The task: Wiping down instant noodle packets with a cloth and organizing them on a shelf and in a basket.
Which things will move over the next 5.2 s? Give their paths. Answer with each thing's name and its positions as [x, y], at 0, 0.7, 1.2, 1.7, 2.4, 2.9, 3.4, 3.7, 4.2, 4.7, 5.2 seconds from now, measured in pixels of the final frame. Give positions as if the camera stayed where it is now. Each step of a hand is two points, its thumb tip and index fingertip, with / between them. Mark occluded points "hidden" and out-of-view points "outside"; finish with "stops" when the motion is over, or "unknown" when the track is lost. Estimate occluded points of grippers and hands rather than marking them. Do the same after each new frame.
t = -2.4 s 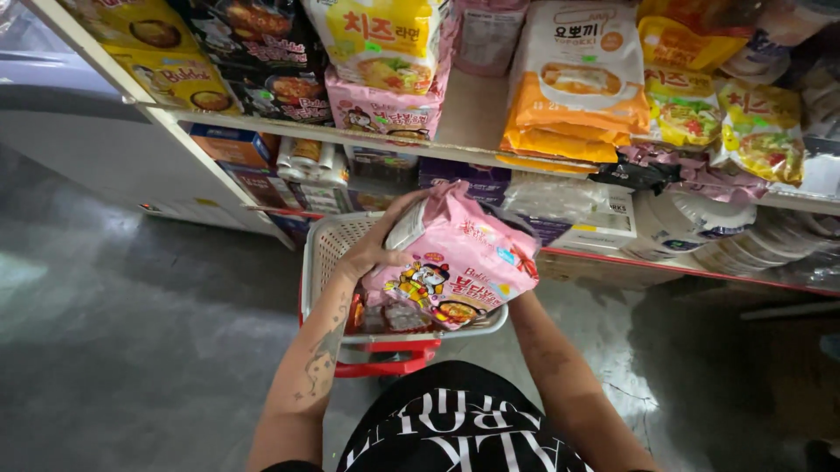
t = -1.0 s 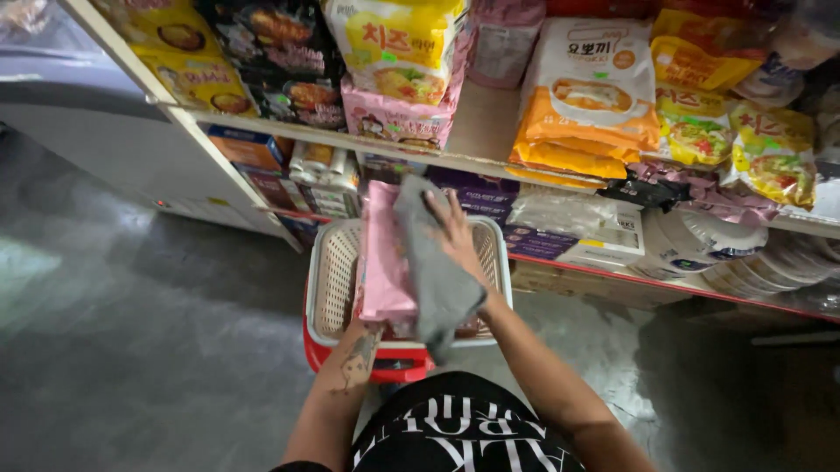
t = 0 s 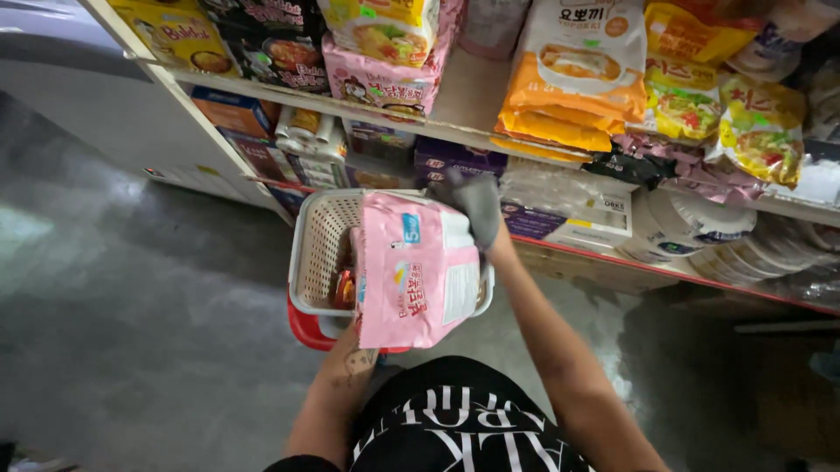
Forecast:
pink Buldak noodle multipack: [415, 271] [413, 213] [480, 210] [467, 192] [466, 167] [425, 213] [412, 182] [417, 192] [431, 180] [432, 235] [411, 164]
gray cloth: [472, 205] [495, 223] hidden hidden [446, 207] [479, 167] [449, 191] [504, 179] [530, 177] [430, 184] [495, 223]
left hand: [300, 277]/[303, 238] [360, 226]/[373, 202] [410, 236]/[378, 142] [415, 236]/[381, 135] [424, 205]/[384, 156] [429, 241]/[385, 169] [377, 208]/[352, 180] [353, 204]/[371, 193] [362, 209]/[387, 190] [390, 230]/[383, 197] [383, 215]/[330, 154]
right hand: [447, 195]/[452, 183] [486, 226]/[473, 216] [491, 182]/[481, 171] [514, 160]/[505, 149] [453, 227]/[445, 188] [480, 193]/[478, 175] [446, 222]/[445, 190] [494, 189]/[478, 176] [504, 198]/[499, 185] [446, 193]/[444, 174] [499, 219]/[494, 211]

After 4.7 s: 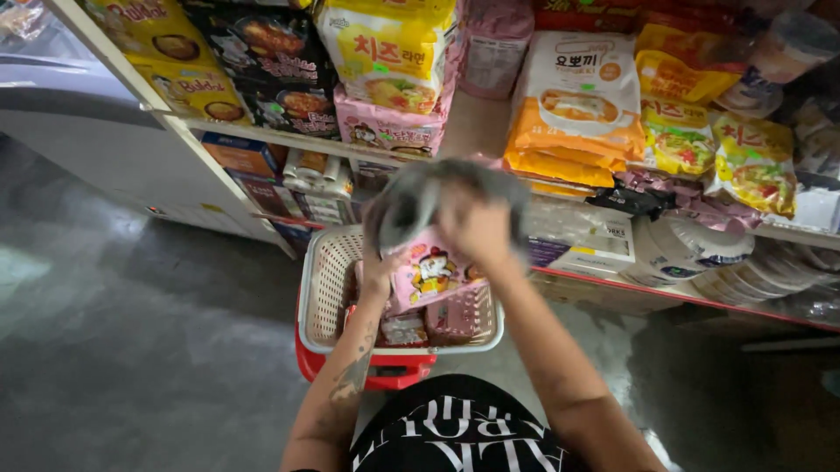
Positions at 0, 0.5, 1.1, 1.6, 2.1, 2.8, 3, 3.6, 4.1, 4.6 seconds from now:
pink Buldak noodle multipack: [436, 249] [407, 172] [537, 12] outside outside outside outside hidden hidden hidden
pink Buldak noodle multipack: [395, 271] [395, 271] [395, 271] [395, 271] [395, 271] [395, 271] [395, 271] [395, 271] [354, 236] [353, 236]
gray cloth: [433, 201] [495, 236] [524, 201] [561, 63] [555, 52] [537, 68] [534, 95] [435, 287] [405, 308] [404, 307]
left hand: [395, 245]/[387, 214] [392, 233]/[340, 176] [522, 134]/[477, 45] outside outside outside [523, 24]/outside [425, 265]/[418, 259] [363, 284]/[344, 285] [367, 281]/[352, 286]
right hand: [448, 209]/[446, 191] [498, 232]/[493, 224] [564, 134]/[551, 123] outside [571, 4]/outside [543, 1]/[553, 8] [544, 36]/[550, 32] [432, 253]/[434, 249] [404, 280]/[422, 271] [403, 285]/[415, 280]

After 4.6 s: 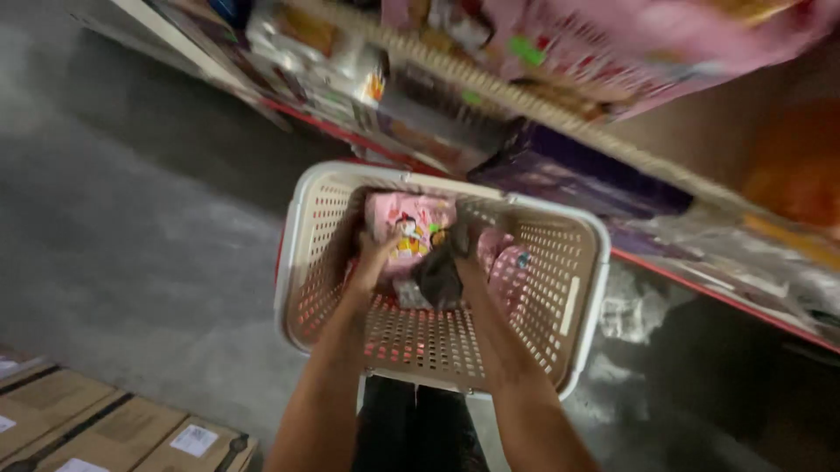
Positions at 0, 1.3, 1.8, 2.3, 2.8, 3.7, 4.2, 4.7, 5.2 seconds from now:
pink Buldak noodle multipack: [411, 229] [688, 267] [689, 291] [645, 273] [619, 263] [544, 224] [567, 234] [564, 193] [504, 191]
gray cloth: [442, 271] outside [671, 358] [644, 364] [690, 363] [719, 233] [708, 209] [699, 189] [769, 203]
left hand: [400, 231]/[378, 227] [744, 445]/[638, 192] [650, 440]/[626, 238] [660, 417]/[578, 174] [644, 383]/[553, 192] [471, 225]/[526, 192] [464, 218]/[524, 191] [577, 205]/[546, 140] [543, 207]/[513, 138]
right hand: [447, 245]/[462, 236] outside [765, 377]/[839, 279] [725, 367]/[756, 346] [743, 352]/[762, 330] [688, 297]/[672, 265] [713, 251]/[655, 218] [652, 218]/[620, 202] [715, 304]/[761, 202]

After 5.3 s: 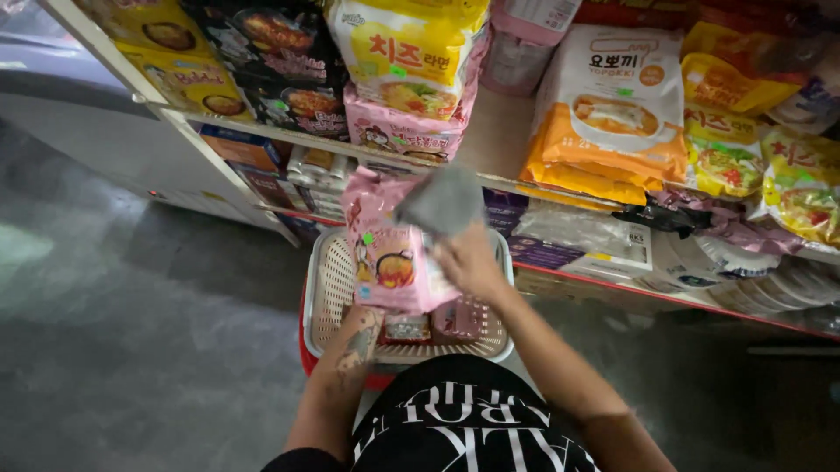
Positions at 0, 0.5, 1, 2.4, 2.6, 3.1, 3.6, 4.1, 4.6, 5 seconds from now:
pink Buldak noodle multipack: [394, 241] [411, 244] [452, 237] [447, 252] [458, 251] [435, 258] [457, 246] [457, 246] [449, 252] [427, 243]
gray cloth: [442, 202] [477, 201] hidden [457, 180] [478, 216] [463, 188] [476, 199] [489, 209] [502, 220] [487, 193]
left hand: [389, 234]/[382, 211] [389, 245]/[377, 223] [375, 225]/[396, 212] [430, 258]/[395, 212] [425, 259]/[393, 210] [373, 259]/[390, 248] [387, 227]/[396, 218] [394, 218]/[426, 216] [411, 224]/[429, 217] [415, 228]/[417, 213]
right hand: [435, 250]/[431, 213] [470, 250]/[469, 212] [526, 240]/[489, 232] [479, 205]/[485, 171] [425, 239]/[423, 198] [506, 210]/[490, 196] [512, 229]/[489, 219] [506, 243]/[484, 234] [523, 209]/[512, 209] [491, 256]/[502, 205]

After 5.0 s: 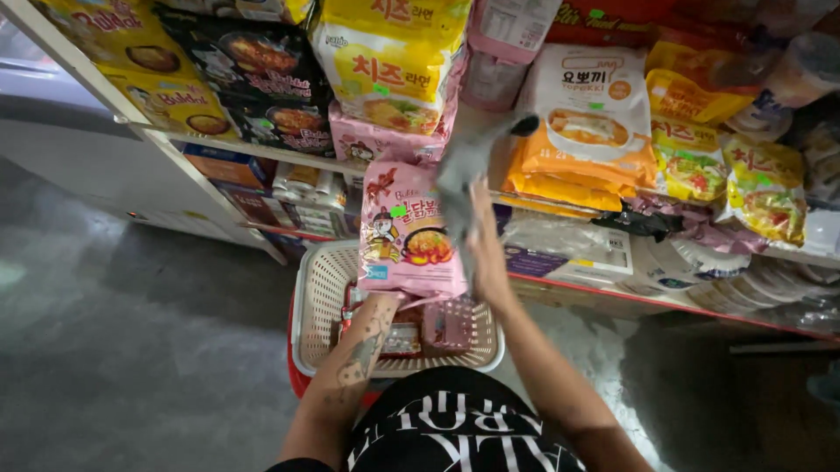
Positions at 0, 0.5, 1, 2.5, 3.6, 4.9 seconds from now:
pink Buldak noodle multipack: [412, 233] [445, 228] [437, 245] [502, 110] [527, 66] [523, 79]
gray cloth: [466, 177] [483, 297] [517, 258] [496, 234] [503, 203] [495, 255]
left hand: [399, 218]/[401, 205] [384, 216]/[386, 218] [408, 249]/[374, 188] [474, 192]/[427, 141] [483, 143]/[466, 105] [503, 142]/[475, 96]
right hand: [472, 236]/[481, 189] [521, 249]/[494, 233] [531, 228]/[520, 239] [522, 177]/[519, 155] [531, 162]/[547, 155] [510, 193]/[516, 183]

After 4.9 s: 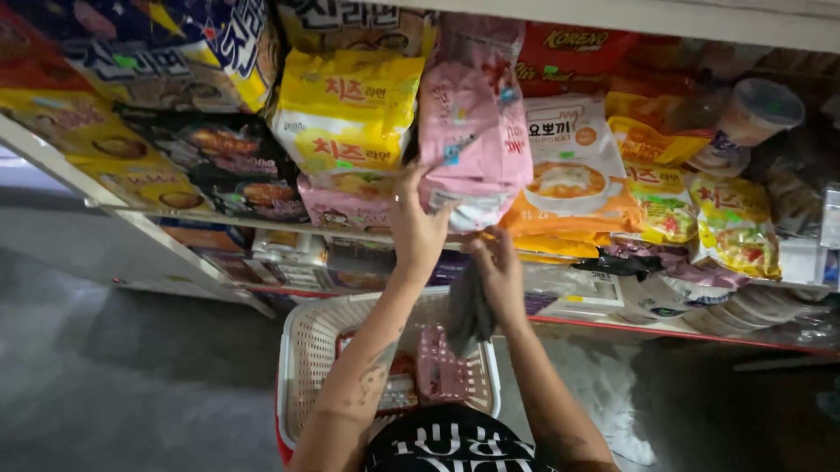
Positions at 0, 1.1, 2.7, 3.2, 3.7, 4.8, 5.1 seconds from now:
pink Buldak noodle multipack: [472, 144] [480, 142] [447, 147] [390, 247] stops
pink Buldak noodle multipack: [441, 366] [441, 366] [441, 366] [441, 366] [453, 368] [428, 346] [408, 335]
gray cloth: [470, 305] [469, 261] [459, 289] [462, 367] [463, 414] [502, 336] [494, 322]
left hand: [462, 200]/[428, 164] [440, 196]/[442, 170] [481, 192]/[468, 156] [445, 297]/[459, 287] [447, 397]/[443, 389] [409, 412]/[369, 320] [375, 367]/[337, 293]
right hand: [478, 243]/[483, 232] [466, 219]/[469, 173] [474, 247]/[479, 205] [447, 343]/[451, 340] [453, 377]/[460, 372] [436, 307]/[430, 301] [416, 258]/[408, 245]

